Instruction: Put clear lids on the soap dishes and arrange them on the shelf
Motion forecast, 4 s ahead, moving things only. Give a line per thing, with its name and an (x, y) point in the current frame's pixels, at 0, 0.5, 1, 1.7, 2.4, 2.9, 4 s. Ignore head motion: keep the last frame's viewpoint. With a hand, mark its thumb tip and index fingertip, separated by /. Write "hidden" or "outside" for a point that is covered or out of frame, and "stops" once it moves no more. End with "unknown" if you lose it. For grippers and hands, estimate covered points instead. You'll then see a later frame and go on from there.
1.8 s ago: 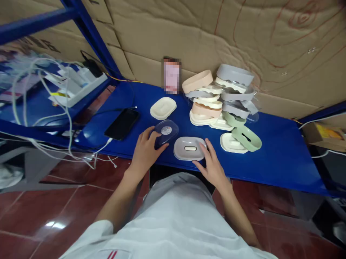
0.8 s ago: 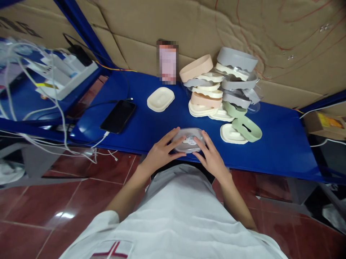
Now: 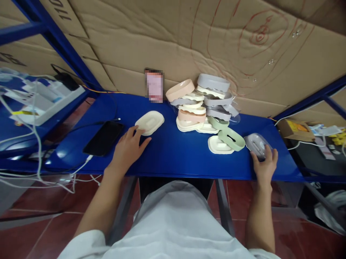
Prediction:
grey soap dish: (257, 147) (262, 139) stops
cream soap dish base: (150, 123) (158, 134) stops
green slotted soap dish: (231, 139) (228, 143) (208, 149) (186, 148) (189, 147) (189, 146) (184, 149)
cream soap dish base: (219, 145) (216, 147) (206, 159) (186, 159) (190, 158) (190, 158) hidden
clear lid with sticker: hidden hidden hidden hidden (239, 104) (252, 110) (187, 148)
left hand: (149, 138)/(146, 131) (196, 161)/(200, 149) (195, 160)/(202, 154) (181, 161)/(186, 154) (183, 162)/(187, 154) (184, 163)/(187, 154) (183, 163)/(182, 145)
right hand: (253, 151)/(268, 145) (228, 155)/(227, 148) (215, 163)/(208, 154) (196, 162)/(189, 156) (234, 108)/(239, 101) (250, 115)/(257, 111) (196, 163)/(193, 149)

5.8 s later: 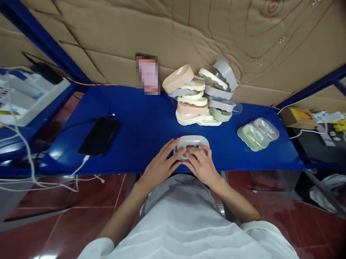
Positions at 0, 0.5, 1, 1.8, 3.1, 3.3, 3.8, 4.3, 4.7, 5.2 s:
grey slotted soap dish: (192, 146) (191, 148) (191, 147) (191, 152) (236, 111) (236, 109) (239, 113) stops
clear lid with sticker: (236, 108) (236, 108) (240, 106) (191, 149) (237, 107) (237, 106) (241, 110) stops
pink slotted soap dish: (178, 78) (178, 78) (178, 78) (178, 78) (179, 76) (176, 87) (188, 143) stops
cream soap dish base: (213, 78) (213, 78) (213, 78) (213, 78) (213, 78) (213, 78) (213, 78) (218, 78) (214, 87) (187, 136)
grey slotted soap dish: (227, 73) (227, 73) (227, 73) (227, 73) (227, 73) (227, 73) (227, 73) (236, 73) (237, 88) (238, 92)
left hand: (179, 161)/(186, 150) (180, 160)/(182, 152) (179, 161)/(182, 152) (180, 162)/(183, 146) (174, 87)/(174, 81) (169, 108)/(170, 102) (187, 126)/(190, 122) (214, 83)/(211, 75) (203, 101)/(200, 92) (176, 145)/(175, 140)
right hand: (185, 162)/(180, 150) (226, 131)/(221, 121) (235, 113)/(240, 104) (194, 164)/(192, 152) (235, 109)/(237, 102) (235, 110)/(236, 100) (219, 113)/(220, 99) (233, 88)/(233, 85) (235, 98)/(237, 94) (239, 102)/(251, 86)

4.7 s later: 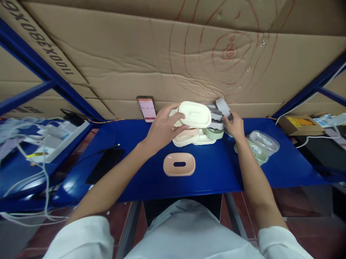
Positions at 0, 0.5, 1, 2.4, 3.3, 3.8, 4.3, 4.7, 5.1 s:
pink slotted soap dish: (180, 164) (180, 164) (167, 158) (179, 156) (177, 158) (176, 166) (179, 165) (186, 169) (184, 167)
cream soap dish base: (194, 114) (181, 159) (185, 155) (181, 167) (181, 168) hidden hidden hidden hidden
clear lid with sticker: hidden hidden hidden hidden (221, 100) (178, 162) (181, 162) (187, 166) (185, 164)
grey slotted soap dish: (223, 108) (225, 111) (225, 111) (225, 111) (225, 111) (225, 111) (225, 111) (225, 111) (244, 120)
left hand: (188, 126)/(184, 119) (171, 168)/(169, 163) (156, 176)/(161, 172) (175, 170)/(176, 162) (172, 169)/(175, 166) (175, 176)/(172, 155) (175, 175)/(174, 157) (176, 180)/(180, 162) (176, 179)/(177, 163)
right hand: (224, 116)/(226, 112) (225, 121)/(232, 106) (194, 160)/(189, 152) (188, 169)/(182, 160) (226, 100)/(223, 97) (178, 176)/(176, 162) (185, 176)/(175, 163) (213, 148)/(212, 143) (237, 119)/(244, 122)

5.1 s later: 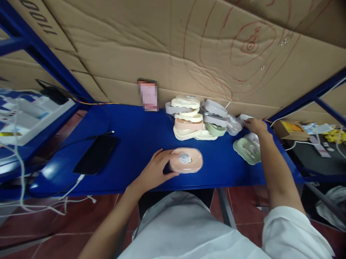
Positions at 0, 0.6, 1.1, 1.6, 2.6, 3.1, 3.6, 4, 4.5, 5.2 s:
pink slotted soap dish: (185, 161) (171, 143) (202, 157) (251, 132) (247, 127) stops
clear lid with sticker: (185, 158) (170, 140) (202, 155) (252, 130) (249, 125) stops
grey slotted soap dish: (246, 119) (200, 158) (180, 167) (173, 153) (185, 150) (184, 151) (182, 144) (183, 145) (179, 158) (179, 147)
cream soap dish base: hidden hidden hidden (185, 137) (185, 137) (189, 137) (190, 160) (174, 169) (180, 172) (181, 157)
left hand: (176, 172)/(179, 157) (167, 159)/(153, 142) (187, 173)/(187, 152) (168, 165)/(174, 161) (180, 162)/(182, 158) (180, 162)/(181, 158) (177, 153)/(180, 151) (180, 150)/(182, 148) (177, 173)/(177, 165) (173, 158)/(177, 152)
right hand: (239, 118)/(244, 122) (200, 173)/(193, 164) (207, 168)/(207, 151) (246, 137)/(260, 128) (201, 139)/(199, 130) (196, 139)/(192, 135) (196, 169)/(193, 164) (182, 180)/(183, 171) (181, 179)/(178, 164) (191, 107)/(190, 96)

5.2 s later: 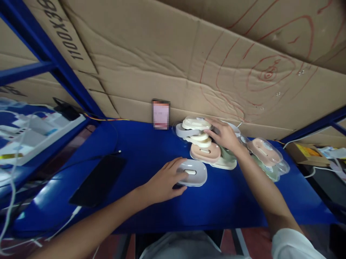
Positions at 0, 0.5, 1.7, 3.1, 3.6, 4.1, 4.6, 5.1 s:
pink slotted soap dish: (265, 153) (265, 153) (265, 153) (255, 150) (245, 143) (249, 140) stops
grey slotted soap dish: (191, 173) (188, 169) (189, 173) (271, 147) (254, 137) (280, 162) (275, 159) (275, 159)
clear lid with sticker: (199, 122) (189, 164) (190, 169) (274, 145) (256, 134) (282, 160) (277, 157) (277, 157)
pink slotted soap dish: (205, 152) (205, 152) (205, 152) (205, 152) (205, 152) (205, 152) (205, 152) (196, 165)
cream soap dish base: hidden hidden hidden (204, 159) (204, 159) (204, 159) (204, 159) (195, 184)
left hand: (183, 185)/(189, 178) (182, 184)/(180, 150) (182, 187)/(187, 163) (182, 184)/(191, 174) (182, 184)/(190, 178) (182, 184)/(189, 180) (184, 182)/(192, 176) (190, 179)/(195, 169)
right hand: (205, 129)/(204, 117) (200, 182)/(198, 168) (199, 186)/(193, 173) (265, 159)/(283, 145) (250, 145)/(265, 133) (274, 174)/(293, 162) (234, 166)/(233, 154) (202, 181)/(197, 176)

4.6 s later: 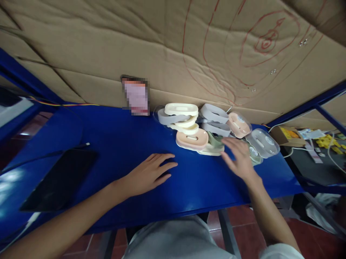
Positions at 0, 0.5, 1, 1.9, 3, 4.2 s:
pink slotted soap dish: (192, 139) (181, 155) (177, 162) (176, 160) (176, 163) (176, 167)
cream soap dish base: (191, 148) (180, 175) (179, 179) hidden hidden hidden
clear lid with sticker: hidden hidden hidden hidden (192, 157) (178, 164)
left hand: (169, 173)/(178, 167) (175, 170)/(180, 159) (173, 177)/(179, 165) (170, 173)/(176, 166) (170, 177)/(179, 159) (172, 182)/(178, 153)
right hand: (221, 154)/(221, 141) (188, 171)/(182, 167) (181, 184)/(178, 165) (182, 178)/(176, 165) (201, 157)/(199, 158) (183, 183)/(174, 167)

